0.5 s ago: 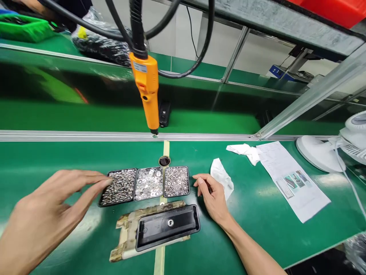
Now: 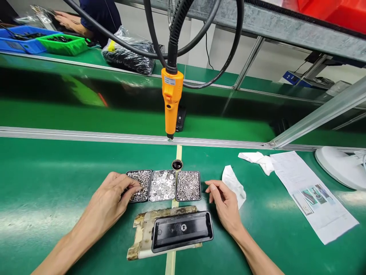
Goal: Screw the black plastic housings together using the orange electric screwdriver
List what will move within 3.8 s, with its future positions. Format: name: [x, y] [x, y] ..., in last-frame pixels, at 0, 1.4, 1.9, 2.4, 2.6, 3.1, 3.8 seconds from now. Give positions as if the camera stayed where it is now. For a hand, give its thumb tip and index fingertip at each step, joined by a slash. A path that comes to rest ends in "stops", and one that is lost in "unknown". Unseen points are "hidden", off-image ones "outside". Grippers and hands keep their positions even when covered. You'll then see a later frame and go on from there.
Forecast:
orange electric screwdriver: [172, 102] hidden hidden [184, 116] [154, 123] [129, 137] [90, 149]
small silver screw: hidden hidden hidden [169, 188] [166, 190] [162, 192] [160, 195]

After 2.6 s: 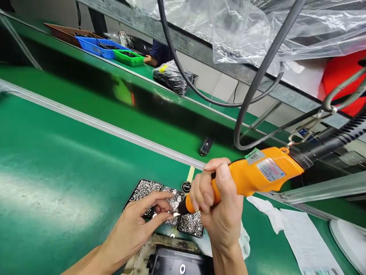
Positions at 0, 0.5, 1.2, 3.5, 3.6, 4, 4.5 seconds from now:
orange electric screwdriver: [240, 179] [209, 180] [168, 184] [192, 164] [192, 164] [191, 163] [224, 184]
small silver screw: [175, 215] [172, 216] [170, 219] [174, 185] [174, 185] [174, 185] [187, 203]
left hand: [171, 209]/[174, 197] [168, 214]/[174, 200] [164, 215]/[169, 208] unknown
right hand: [224, 162]/[212, 171] [209, 167]/[197, 176] [190, 177]/[180, 187] [197, 157]/[199, 168] [198, 157]/[199, 167] [198, 157]/[200, 166] [239, 167]/[231, 178]

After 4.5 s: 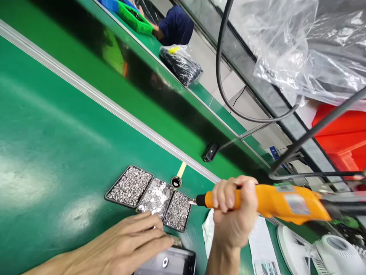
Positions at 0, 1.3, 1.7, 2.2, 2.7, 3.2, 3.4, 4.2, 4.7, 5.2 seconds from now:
black plastic housing: [167, 264] [154, 263] [154, 268] [161, 260] [169, 250] [178, 238] [166, 233] [162, 236] [160, 230] [158, 234]
orange electric screwdriver: [263, 201] [193, 274] [235, 227] [268, 188] [252, 168] stops
crumpled white wiping cloth: [209, 231] [209, 231] [209, 231] [209, 231] [208, 231] [166, 202] [156, 210] [160, 208] [159, 205] [167, 196]
left hand: outside/[175, 238] outside/[176, 243] outside/[175, 246] unknown
right hand: [249, 178]/[239, 186] outside unknown

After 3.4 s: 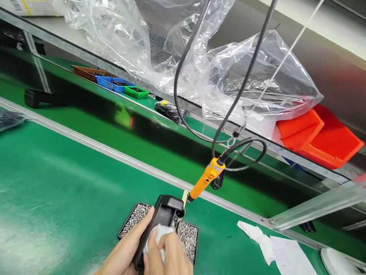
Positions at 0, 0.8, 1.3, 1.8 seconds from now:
crumpled white wiping cloth: [160, 238] [164, 234] [162, 230] [166, 219]
right hand: [165, 234]/[160, 224] [162, 239]/[158, 224] [166, 238]/[158, 232] [163, 232]/[159, 221]

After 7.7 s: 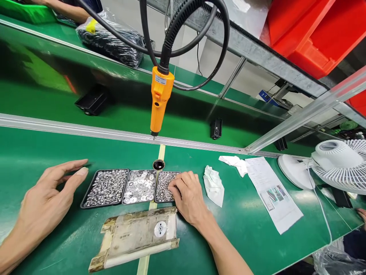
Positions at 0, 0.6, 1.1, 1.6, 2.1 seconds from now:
right hand: [172, 185]/[171, 188] [170, 186]/[169, 186] [170, 184]/[169, 186] [168, 232]/[159, 230] [162, 230]/[159, 230]

